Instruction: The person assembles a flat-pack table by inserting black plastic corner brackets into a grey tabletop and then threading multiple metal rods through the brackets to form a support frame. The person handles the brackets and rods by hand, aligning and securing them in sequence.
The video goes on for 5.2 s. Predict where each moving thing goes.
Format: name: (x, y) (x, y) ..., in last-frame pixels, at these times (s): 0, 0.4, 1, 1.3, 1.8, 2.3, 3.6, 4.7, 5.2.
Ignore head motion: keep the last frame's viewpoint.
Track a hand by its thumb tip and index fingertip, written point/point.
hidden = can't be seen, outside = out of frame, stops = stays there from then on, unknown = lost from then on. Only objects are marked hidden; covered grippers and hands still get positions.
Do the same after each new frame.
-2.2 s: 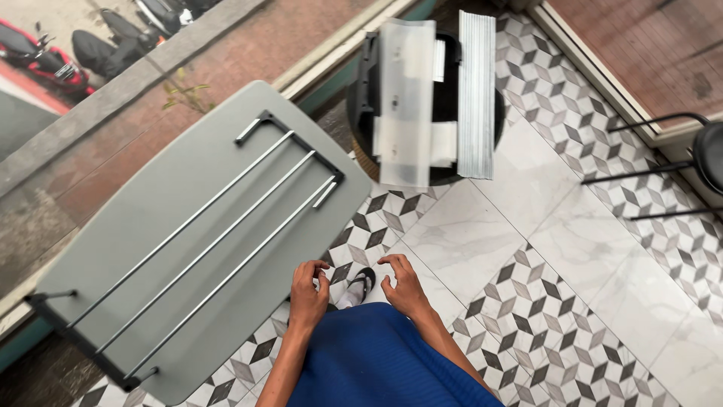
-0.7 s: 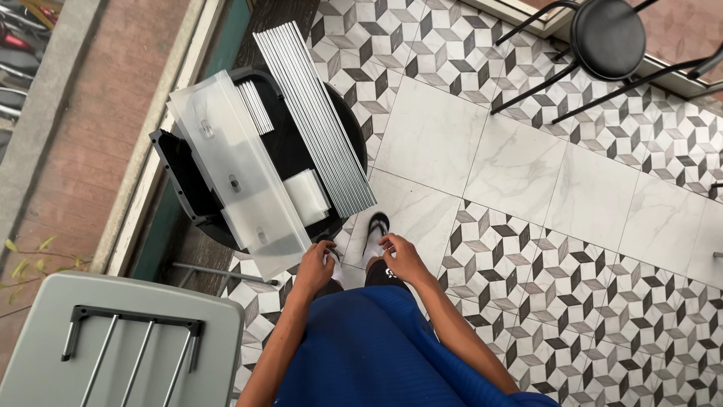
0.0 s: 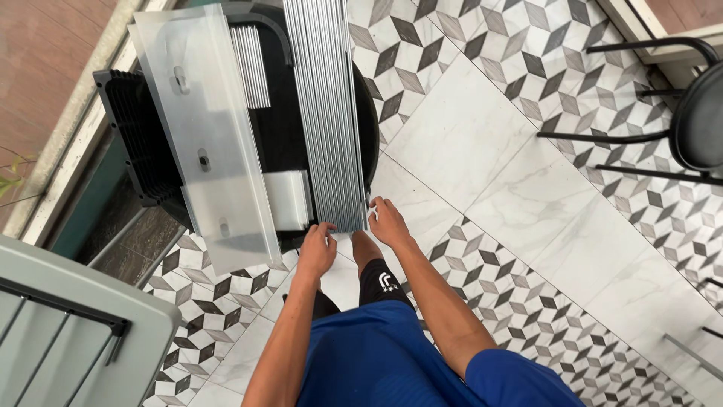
long silver metal rod: hidden (366, 107) (371, 110) (378, 119) (261, 196) outside outside outside outside
rack frame of black bracket and metal rods: (41, 362) (41, 362) (41, 362) (41, 362) (41, 362) (41, 362) (41, 362) (100, 370) (97, 398)
left hand: (329, 234)/(331, 223) (346, 214)/(348, 205) (348, 219)/(350, 210) (342, 229)/(344, 219) (245, 253)/(241, 225) outside outside outside outside
right hand: (373, 214)/(374, 206) (373, 191)/(384, 187) (375, 201)/(376, 188) (382, 219)/(383, 205) (390, 289)/(380, 273) (297, 400)/(291, 386) outside outside outside

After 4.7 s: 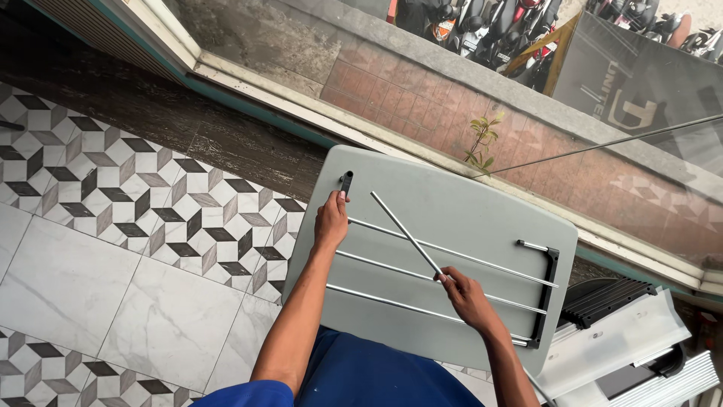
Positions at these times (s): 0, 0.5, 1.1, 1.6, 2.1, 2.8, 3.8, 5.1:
long silver metal rod: (445, 279) (510, 254) (505, 246) (503, 255) (507, 255) (501, 258) (500, 246) (499, 226)
rack frame of black bracket and metal rods: (435, 282) (425, 293) (436, 305) (436, 302) (436, 306) (443, 327) (452, 286) (446, 292)
left hand: (342, 192)/(347, 200) (340, 191)/(346, 203) (337, 194)/(350, 196) (342, 198)/(346, 179) (345, 202)/(349, 184) (346, 202)/(349, 183) (340, 184)/(358, 200) (341, 186)/(349, 205)
right hand: (441, 274)/(437, 281) (467, 240)/(470, 237) (451, 231)/(451, 226) (452, 238)/(448, 237) (452, 237)/(446, 231) (448, 239)/(444, 249) (447, 239)/(449, 240) (444, 226)/(457, 233)

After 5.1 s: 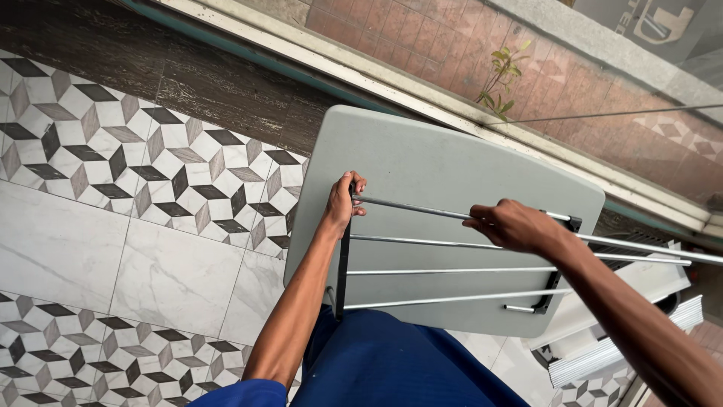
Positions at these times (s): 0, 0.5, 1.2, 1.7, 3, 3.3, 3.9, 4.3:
long silver metal rod: (531, 228) (527, 225) (502, 218) (483, 212) (501, 206) (509, 203) (481, 203) (463, 200)
rack frame of black bracket and metal rods: (458, 271) (470, 273) (461, 277) (466, 276) (495, 284) (498, 286) (460, 278) (445, 269)
black plastic bracket with two short legs: (557, 269) (557, 269) (557, 269) (557, 269) (557, 269) (557, 269) (557, 276) (569, 307)
left hand: (346, 174)/(355, 195) (339, 176)/(352, 194) (342, 218)/(333, 202) (349, 237)/(353, 235) (349, 216)/(358, 221) (337, 212)/(346, 216) (337, 218)/(344, 225) (332, 217)/(336, 224)
right hand: (466, 226)/(479, 231) (462, 225)/(474, 221) (458, 218)/(467, 216) (492, 233)/(496, 219) (545, 336)/(543, 323) (560, 335)/(560, 326) (542, 317)/(551, 316) (557, 343)/(562, 335)

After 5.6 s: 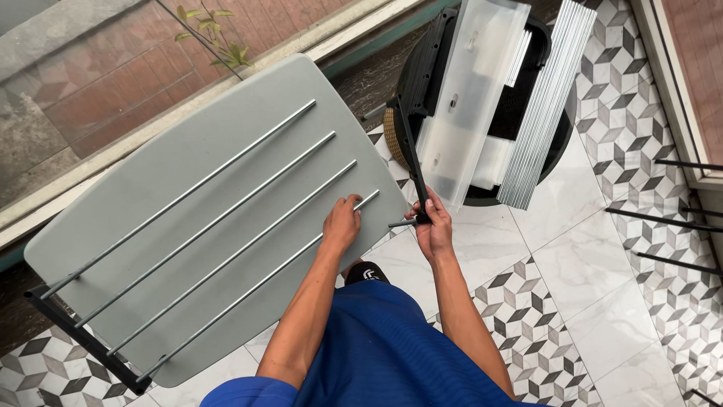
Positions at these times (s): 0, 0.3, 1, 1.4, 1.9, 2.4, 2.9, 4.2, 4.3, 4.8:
long silver metal rod: (186, 194) (190, 193) (190, 194) (196, 194) (200, 192) (200, 192) (201, 193) (199, 195) (197, 193) (193, 196)
black plastic bracket with two short legs: (410, 158) (399, 143) (377, 140) (383, 141) (375, 140) (379, 136) (378, 135) (378, 143) (375, 141) (373, 149)
left hand: (358, 210)/(360, 198) (366, 214)/(370, 202) (373, 216)/(378, 204) (380, 220)/(384, 208) (393, 216)/(392, 209) (393, 212)/(392, 208) (394, 210)/(394, 204) (402, 213)/(397, 216) (397, 197)/(396, 206) (362, 171)/(362, 170)
right hand: (429, 202)/(422, 187) (420, 188)/(413, 171) (396, 188)/(393, 169) (405, 190)/(395, 163) (400, 186)/(397, 168) (398, 184)/(399, 165) (396, 182)/(398, 163) (395, 171)/(396, 187) (396, 171)/(395, 186) (389, 176)/(388, 190)

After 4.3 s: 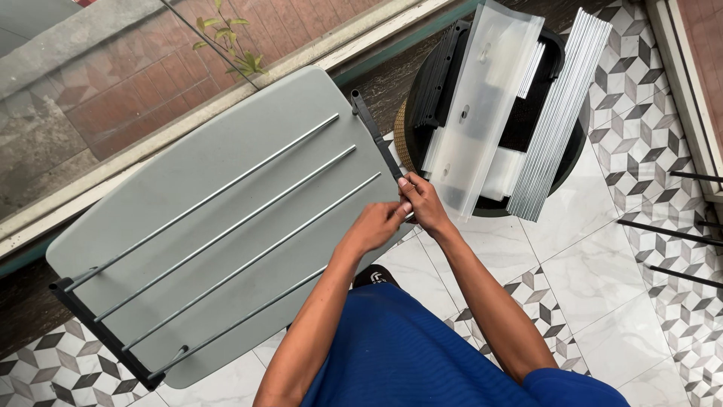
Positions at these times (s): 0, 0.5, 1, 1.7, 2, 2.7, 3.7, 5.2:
rack frame of black bracket and metal rods: (254, 260) (252, 263) (252, 264) (252, 265) (253, 264) (260, 274) (244, 270) (243, 277)
black plastic bracket with two short legs: (383, 150) (381, 159) (379, 155) (376, 154) (381, 154) (400, 163) (394, 177) (388, 179)
left hand: (405, 207)/(403, 215) (370, 179)/(370, 178) (380, 187)/(379, 182) (382, 185)/(381, 183) (384, 190)/(378, 186) (395, 202)/(396, 204) (394, 208)/(390, 211) (370, 174)/(373, 165)
right hand: (404, 180)/(403, 195) (397, 185)/(396, 199) (398, 180)/(391, 193) (395, 180)/(386, 160) (396, 186)/(390, 164) (415, 189)/(406, 163) (401, 209)/(397, 163) (377, 185)/(382, 149)

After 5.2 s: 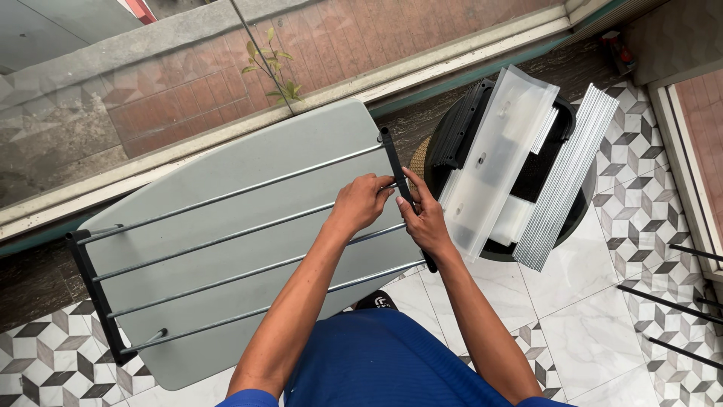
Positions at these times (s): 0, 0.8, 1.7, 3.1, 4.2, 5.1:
long silver metal rod: (234, 192) (232, 191) (231, 189) (237, 186) (238, 194) (232, 211)
rack frame of black bracket and metal rods: (260, 270) (258, 270) (255, 269) (260, 266) (257, 273) (260, 288)
black plastic bracket with two short legs: (407, 196) (408, 198) (411, 200) (412, 202) (414, 207) (413, 209)
left hand: (390, 189)/(393, 182) (397, 192)/(393, 184) (402, 195)/(391, 187) (395, 191)/(393, 188) (383, 157)/(385, 148) (389, 156)/(381, 156)
right hand: (396, 200)/(404, 168) (397, 202)/(407, 172) (399, 202)/(410, 172) (415, 183)/(410, 159) (412, 190)/(409, 163) (394, 176)/(404, 144)

